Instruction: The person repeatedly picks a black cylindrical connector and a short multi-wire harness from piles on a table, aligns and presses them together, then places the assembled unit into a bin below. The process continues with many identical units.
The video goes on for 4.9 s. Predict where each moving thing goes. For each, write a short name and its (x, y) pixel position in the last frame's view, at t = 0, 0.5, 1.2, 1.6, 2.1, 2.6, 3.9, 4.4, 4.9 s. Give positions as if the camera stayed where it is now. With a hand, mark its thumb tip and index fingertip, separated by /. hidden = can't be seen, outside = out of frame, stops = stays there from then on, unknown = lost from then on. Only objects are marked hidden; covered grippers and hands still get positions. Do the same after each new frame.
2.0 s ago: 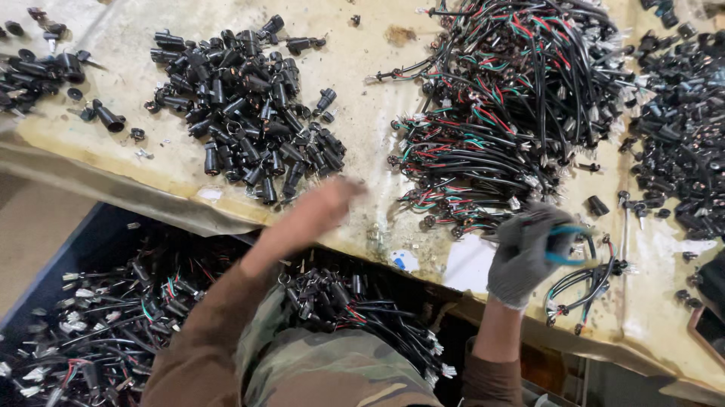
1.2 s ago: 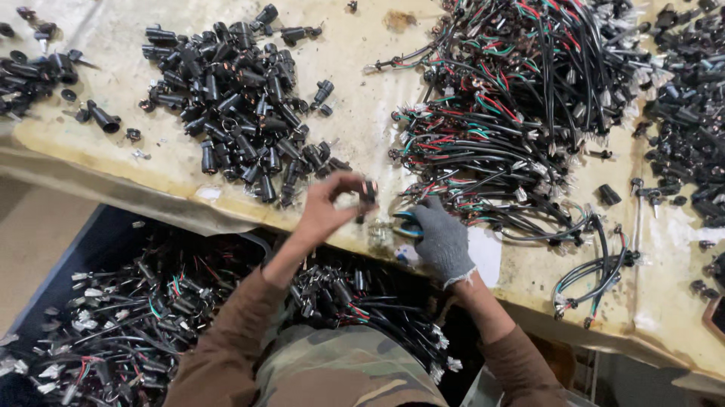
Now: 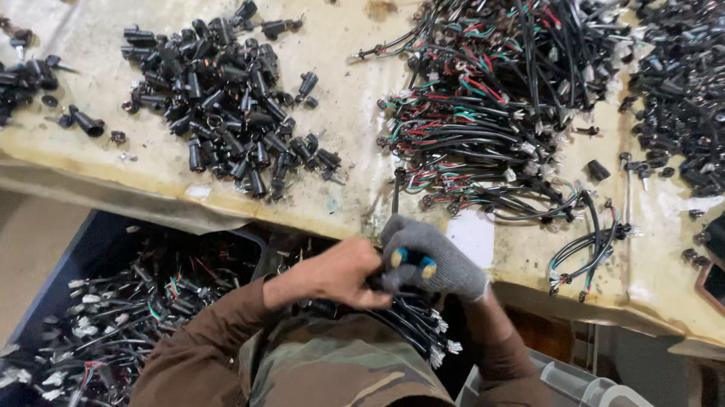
blue-handled pliers: (411, 263) (484, 271) (465, 200) (544, 209) (390, 220) (406, 213) (388, 249) (415, 251) (423, 284)
black cylindrical connector: (377, 279) (395, 300) (309, 322) hidden hidden hidden hidden hidden hidden
short multi-wire harness: (395, 203) (402, 230) (361, 338) hidden hidden hidden hidden hidden hidden
black cylindrical connector: (327, 159) (327, 159) (327, 159) (327, 159) (323, 136) (358, 236) (348, 225) (356, 234) (375, 269)
short multi-wire harness: hidden hidden hidden hidden hidden hidden (391, 203) (392, 201) (431, 187)
left hand: (383, 294)/(375, 274) (402, 314)/(400, 292) (331, 345)/(352, 333) (336, 230)/(358, 210) (326, 149)/(332, 131) (362, 229)/(374, 237) (346, 214)/(352, 220) (365, 245)/(375, 240) (390, 299)/(398, 274)
right hand: (379, 276)/(384, 258) (510, 269)/(468, 278) (452, 201)/(462, 191) (494, 193)/(499, 193) (393, 230)/(393, 203) (399, 219)/(408, 209) (372, 246)/(371, 243) (390, 253)/(388, 248) (406, 291)/(401, 272)

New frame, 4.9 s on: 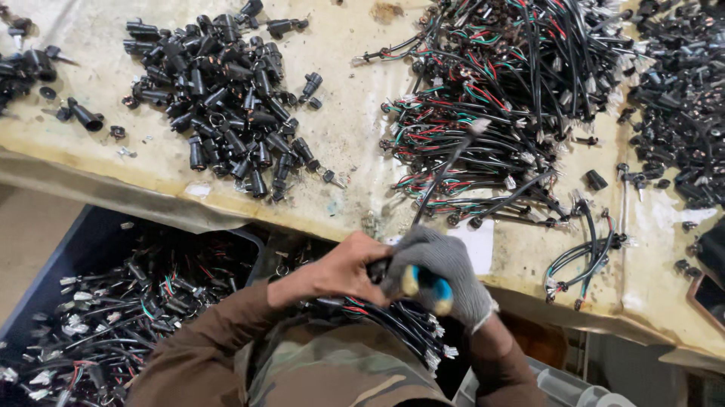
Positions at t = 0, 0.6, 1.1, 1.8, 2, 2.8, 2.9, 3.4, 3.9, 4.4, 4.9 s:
blue-handled pliers: (424, 285) (490, 291) (473, 318) (533, 185) (405, 213) (397, 218) (407, 221) (402, 255) (482, 296) (465, 217) (406, 216)
black cylindrical connector: (377, 269) (380, 305) (389, 320) hidden hidden hidden hidden hidden hidden hidden hidden
short multi-wire harness: (434, 189) (398, 238) (416, 247) hidden hidden hidden hidden hidden hidden hidden hidden
black cylindrical connector: (305, 154) (305, 154) (305, 154) (305, 154) (293, 147) (360, 214) (355, 230) (362, 260) (380, 312) (325, 301) hidden
short multi-wire harness: hidden hidden hidden hidden hidden hidden hidden (371, 203) (396, 239) (386, 321) hidden
left hand: (389, 298)/(398, 274) (393, 313)/(387, 303) (407, 329)/(403, 308) (327, 266)/(350, 232) (292, 145)/(309, 132) (362, 214)/(381, 209) (378, 246)/(383, 232) (372, 275)/(366, 258) (396, 333)/(395, 316) (345, 339)/(365, 330) (294, 172)/(282, 155)
right hand: (406, 291)/(402, 272) (484, 296)/(458, 295) (452, 311)/(437, 317) (484, 178)/(484, 171) (406, 211)/(409, 199) (398, 226)/(402, 209) (396, 228)/(401, 216) (373, 253)/(381, 242) (476, 308)/(448, 311) (442, 225)/(450, 213) (401, 220)/(408, 209)

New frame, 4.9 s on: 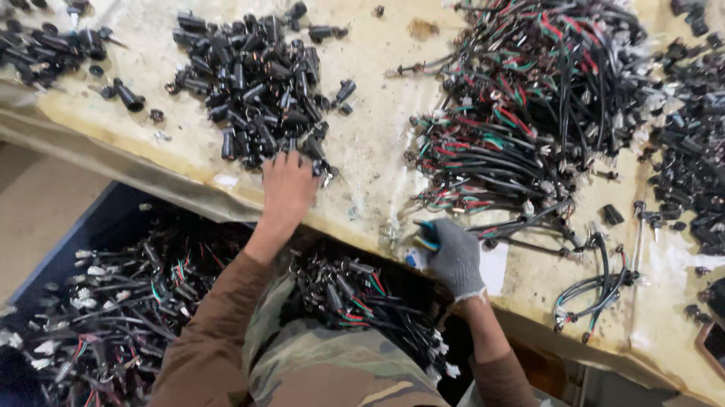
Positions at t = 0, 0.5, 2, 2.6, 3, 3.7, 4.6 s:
blue-handled pliers: (426, 235) (424, 239) (491, 338) (519, 327) (509, 307) (512, 242) (412, 237)
black cylindrical connector: (290, 162) (376, 236) (398, 330) (409, 340) (400, 291) hidden hidden
black cylindrical connector: hidden hidden hidden hidden hidden (334, 167) (354, 202)
left hand: (321, 181)/(312, 163) (385, 255)/(380, 224) (416, 350)/(424, 328) (416, 357)/(415, 335) (408, 306)/(411, 292) (325, 194)/(345, 174) (358, 214)/(354, 191)
right hand: (421, 238)/(429, 228) (423, 247)/(431, 230) (488, 347)/(464, 348) (521, 350)/(484, 349) (493, 285)/(476, 294) (482, 227)/(486, 224) (424, 237)/(412, 217)

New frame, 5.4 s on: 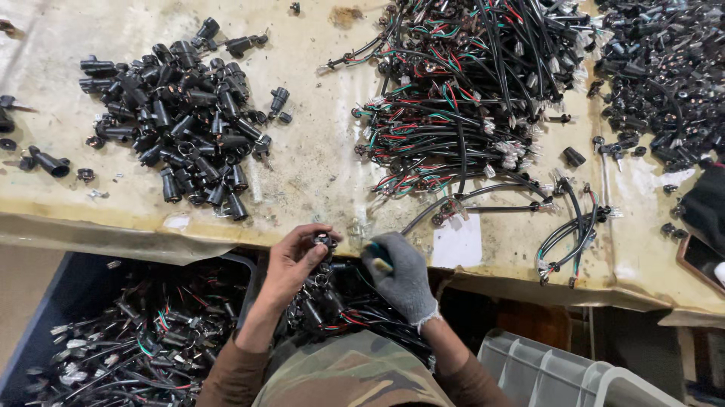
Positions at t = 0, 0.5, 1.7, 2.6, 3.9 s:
blue-handled pliers: (378, 258) (437, 269) (401, 269) (396, 298) (407, 218)
black cylindrical connector: (323, 241) (366, 254) (364, 269) (363, 290) hidden
short multi-wire harness: (424, 215) (434, 226) (417, 206) (412, 230) hidden
left hand: (325, 247)/(328, 228) (369, 260)/(376, 255) (373, 287)/(367, 270) (370, 305)/(381, 271) (317, 127)/(309, 100)
right hand: (365, 253)/(373, 244) (404, 258)/(415, 249) (387, 272)/(381, 254) (389, 300)/(392, 281) (394, 227)/(403, 208)

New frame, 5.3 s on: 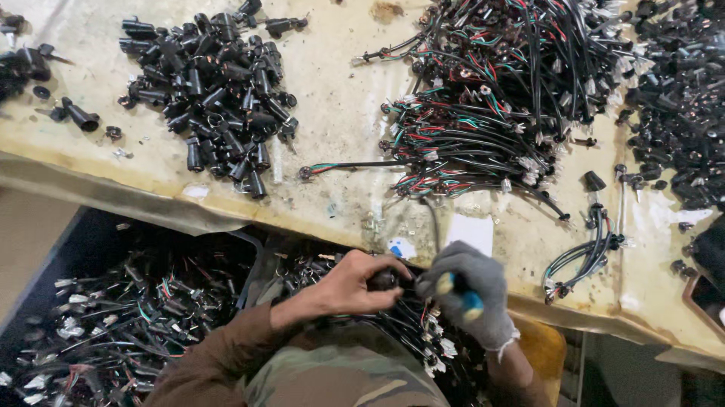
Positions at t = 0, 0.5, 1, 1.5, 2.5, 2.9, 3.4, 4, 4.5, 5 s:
blue-handled pliers: (458, 294) (467, 304) (484, 363) (350, 171) (342, 180) (345, 191) (409, 291) (496, 297) (499, 172) (496, 168)
black cylindrical connector: (383, 279) (388, 288) (394, 335) (350, 297) hidden hidden hidden hidden hidden hidden
short multi-wire harness: (435, 230) (404, 230) (422, 263) (406, 269) hidden hidden hidden hidden hidden hidden
black cylindrical connector: hidden hidden hidden hidden (318, 181) (338, 228) (377, 292) (397, 325) (361, 316) hidden
short multi-wire harness: (353, 166) (353, 166) (353, 166) (335, 163) (385, 167) (390, 175) (363, 223) (397, 242) (413, 334) hidden
left hand: (395, 298)/(400, 279) (398, 306)/(399, 284) (409, 353)/(409, 330) (347, 341)/(364, 314) (328, 194)/(323, 168) (335, 220)/(352, 226) (383, 311)/(383, 289) (408, 340)/(408, 318) (359, 341)/(381, 325) (326, 28)/outside
right hand: (424, 282)/(426, 270) (423, 294)/(434, 289) (452, 375)/(440, 353) (332, 190)/(344, 173) (333, 194)/(335, 178) (339, 206)/(353, 191) (383, 294)/(386, 275) (493, 315)/(459, 316) (472, 178)/(481, 178) (482, 170)/(488, 166)

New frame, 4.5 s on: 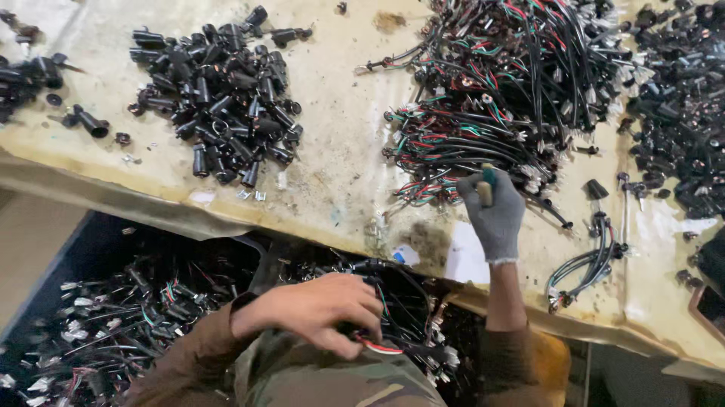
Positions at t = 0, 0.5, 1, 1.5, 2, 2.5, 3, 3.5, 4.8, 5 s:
blue-handled pliers: (486, 184) (484, 180) (411, 245) (391, 232) (408, 239) (408, 287) (488, 326) (462, 315) (466, 319) (453, 237)
black cylindrical connector: hidden hidden (347, 113) (376, 219) (366, 250) (364, 287) (387, 338) (382, 306) (381, 325) (321, 356)
short multi-wire harness: hidden hidden hidden hidden (399, 291) (356, 232) (377, 264) (370, 251) (371, 259) (386, 365)
left hand: (347, 356)/(370, 339) (317, 44)/(305, 6) (341, 126)/(339, 113) (365, 218)/(381, 217) (380, 266)/(387, 253) (378, 309)/(372, 292) (396, 357)/(387, 338) (400, 324)/(390, 306) (382, 349)/(378, 325) (331, 376)/(332, 352)
right hand: (460, 191)/(468, 191) (470, 182)/(476, 178) (411, 245)/(412, 229) (383, 241)/(387, 213) (392, 248)/(399, 231) (372, 287)/(384, 276) (477, 338)/(451, 342) (419, 314)/(428, 301) (452, 321)/(437, 318) (422, 238)/(434, 232)

